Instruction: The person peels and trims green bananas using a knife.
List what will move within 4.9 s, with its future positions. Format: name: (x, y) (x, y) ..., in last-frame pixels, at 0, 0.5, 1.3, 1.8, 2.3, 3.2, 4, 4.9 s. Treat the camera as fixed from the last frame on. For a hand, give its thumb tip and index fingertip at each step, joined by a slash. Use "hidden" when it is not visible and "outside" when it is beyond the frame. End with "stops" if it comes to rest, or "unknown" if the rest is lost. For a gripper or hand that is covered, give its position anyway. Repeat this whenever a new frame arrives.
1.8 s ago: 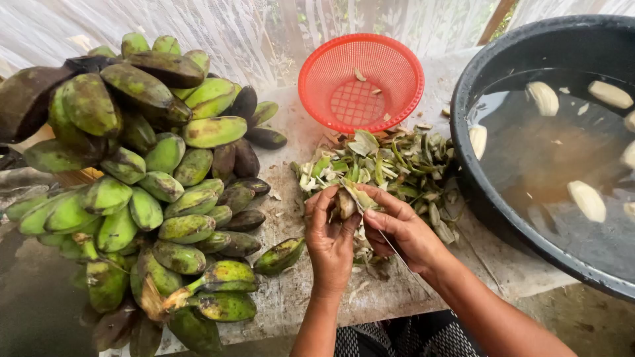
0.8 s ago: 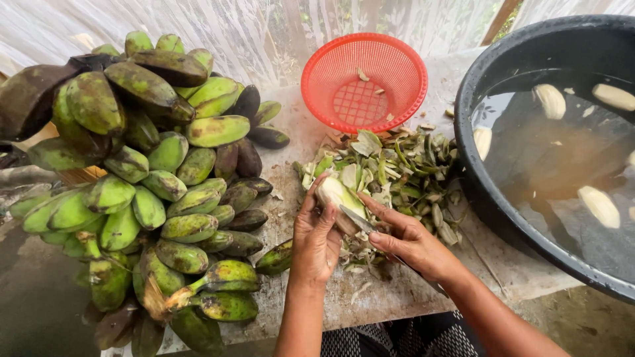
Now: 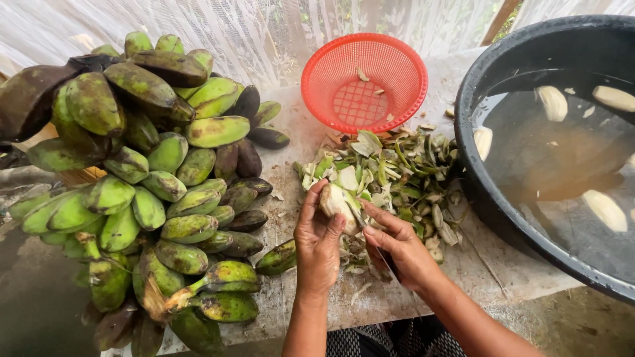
peeled banana: (339, 206) (344, 207) (323, 196) (339, 200) (362, 221) (351, 216) (347, 217) (341, 205)
kitchen knife: (375, 243) (397, 236) (410, 215) (374, 235) (388, 215) (372, 219) (417, 218) (366, 238)
left hand: (342, 216)/(325, 183) (334, 213)/(329, 177) (311, 195)/(312, 179) (329, 199)/(329, 176) (355, 218)/(352, 187) (340, 213)/(346, 186) (334, 213)/(347, 184) (328, 203)/(327, 178)
right hand: (367, 231)/(358, 204) (383, 214)/(363, 204) (396, 192)/(413, 150) (372, 250)/(359, 194) (379, 225)/(365, 188) (378, 233)/(370, 185) (417, 180)/(375, 182) (369, 256)/(359, 213)

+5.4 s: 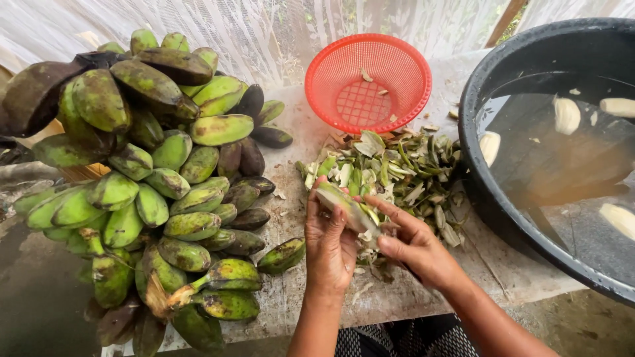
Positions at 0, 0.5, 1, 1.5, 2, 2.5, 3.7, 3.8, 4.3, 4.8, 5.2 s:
peeled banana: (342, 206) (349, 211) (347, 211) (344, 203) (352, 203) (355, 205) (345, 198) (345, 199) (345, 203) (347, 204) (326, 197)
kitchen knife: (377, 237) (379, 236) (406, 224) (364, 218) (366, 218) (364, 216) (358, 222) (360, 219) (380, 241) (405, 238) (386, 189)
left hand: (339, 211)/(323, 180) (341, 215)/(330, 190) (338, 213)/(330, 188) (365, 219)/(331, 178) (378, 228)/(347, 179) (382, 229)/(353, 185) (330, 203)/(339, 173) (336, 209)/(342, 177) (349, 214)/(340, 186) (335, 205)/(340, 181) (306, 196)/(311, 174)
right hand: (382, 243)/(373, 200) (372, 237)/(362, 207) (399, 193)/(385, 172) (363, 236)/(358, 181) (367, 237)/(361, 185) (367, 234)/(365, 191) (363, 239)/(359, 189) (365, 235)/(357, 194) (368, 223)/(355, 200) (389, 210)/(373, 195) (384, 204)/(390, 164)

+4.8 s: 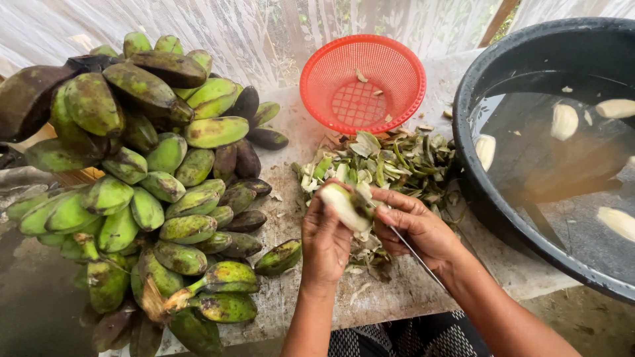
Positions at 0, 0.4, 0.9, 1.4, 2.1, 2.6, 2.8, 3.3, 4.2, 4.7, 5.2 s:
peeled banana: (344, 206) (324, 199) (330, 199) (334, 205) (332, 205) (335, 206) (316, 205) (335, 200) (350, 224) (346, 208) (347, 209)
kitchen knife: (402, 239) (383, 191) (361, 229) (368, 216) (364, 224) (394, 245) (433, 221) (365, 228) (436, 208) (368, 243) (366, 233)
left hand: (332, 207)/(337, 183) (303, 199)/(308, 177) (316, 200)/(317, 184) (318, 205)/(322, 185) (322, 207)/(322, 186) (320, 210)/(317, 190) (290, 211)/(295, 184) (320, 205)/(319, 182) (331, 217)/(339, 187) (324, 201)/(332, 178) (332, 206)/(343, 188)
right hand: (386, 211)/(370, 197) (381, 206)/(386, 166) (357, 245)/(349, 196) (371, 233)/(362, 197) (369, 240)/(358, 208) (385, 206)/(370, 202) (422, 170)/(405, 163) (365, 246)/(362, 185) (432, 169)/(420, 151) (372, 262)/(358, 196) (371, 250)/(356, 207)

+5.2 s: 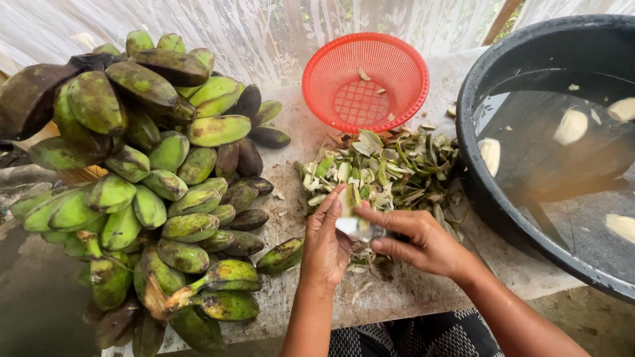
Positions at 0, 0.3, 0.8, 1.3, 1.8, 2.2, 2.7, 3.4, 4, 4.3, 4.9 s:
peeled banana: (348, 206) (346, 210) (355, 220) (343, 215) (342, 212) (344, 211) (344, 214) (347, 206) (345, 207) (348, 211) (350, 212)
kitchen knife: (367, 231) (379, 228) (379, 229) (408, 210) (365, 249) (358, 248) (423, 219) (359, 230) (353, 245) (378, 199) (380, 198)
left hand: (333, 203)/(344, 185) (329, 199)/(347, 183) (343, 206)/(355, 192) (326, 207)/(333, 180) (329, 212)/(330, 182) (329, 212)/(332, 185) (323, 206)/(334, 183) (325, 194)/(338, 179) (326, 197)/(339, 182) (334, 200)/(350, 188) (336, 203)/(351, 188)
right hand: (372, 248)/(357, 205) (379, 244)/(375, 187) (377, 241)/(362, 203) (399, 200)/(403, 166) (373, 267)/(352, 214) (370, 263)/(349, 227) (412, 198)/(387, 181) (367, 240)/(380, 240) (362, 256)/(376, 251) (383, 209)/(391, 221) (389, 208)/(383, 209)

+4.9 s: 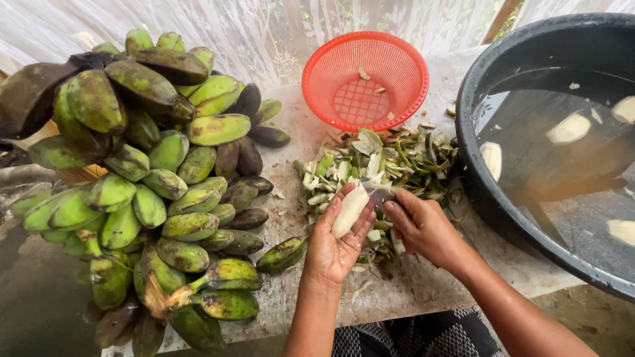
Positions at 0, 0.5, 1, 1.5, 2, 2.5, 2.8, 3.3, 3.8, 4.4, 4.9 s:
kitchen knife: (380, 196) (373, 196) (378, 196) (375, 209) (362, 232) (372, 208) (375, 207) (376, 195) (378, 192) (355, 252) (374, 213)
left hand: (336, 201)/(351, 186) (334, 201)/(345, 183) (334, 201)/(340, 174) (326, 196)/(347, 180) (340, 206)/(346, 183) (343, 210)/(345, 188) (346, 210)/(349, 188) (346, 205)/(350, 182) (344, 206)/(346, 180) (343, 200)/(337, 173) (339, 197)/(339, 173)
right hand: (389, 206)/(383, 208) (385, 208)/(390, 220) (386, 207)/(389, 220) (382, 221)/(382, 231) (372, 240)/(370, 241) (380, 219)/(389, 232) (382, 218)/(389, 232) (385, 207)/(388, 219) (386, 203)/(393, 216) (360, 258)/(376, 260) (383, 224)/(395, 235)

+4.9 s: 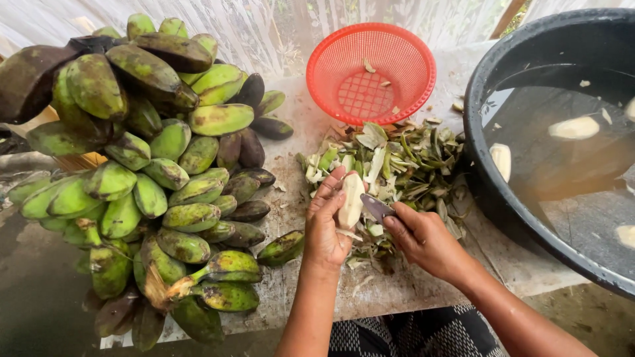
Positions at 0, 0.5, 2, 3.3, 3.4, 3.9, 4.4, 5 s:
peeled banana: (350, 200) (351, 200) (368, 200) (581, 104) (538, 131) (561, 165) stops
kitchen knife: (378, 209) (362, 233) (371, 214) (557, 221) (535, 219) (377, 249) (370, 221) (381, 230)
green unpeeled banana: (282, 248) (282, 248) (282, 248) (282, 248) (282, 248) (295, 247) (353, 215) (369, 221)
left hand: (343, 192)/(344, 167) (344, 191)/(339, 168) (370, 217)/(367, 186) (257, 229)/(258, 212) (218, 233)/(210, 212) (293, 254)/(291, 224) (374, 238)/(365, 204) (375, 243)/(362, 205)
right hand: (387, 220)/(399, 232) (373, 238)/(388, 235) (377, 235)/(376, 185) (603, 140)/(587, 157) (589, 147)/(571, 147) (393, 244)/(371, 224) (382, 236)/(372, 198) (395, 242)/(380, 217)

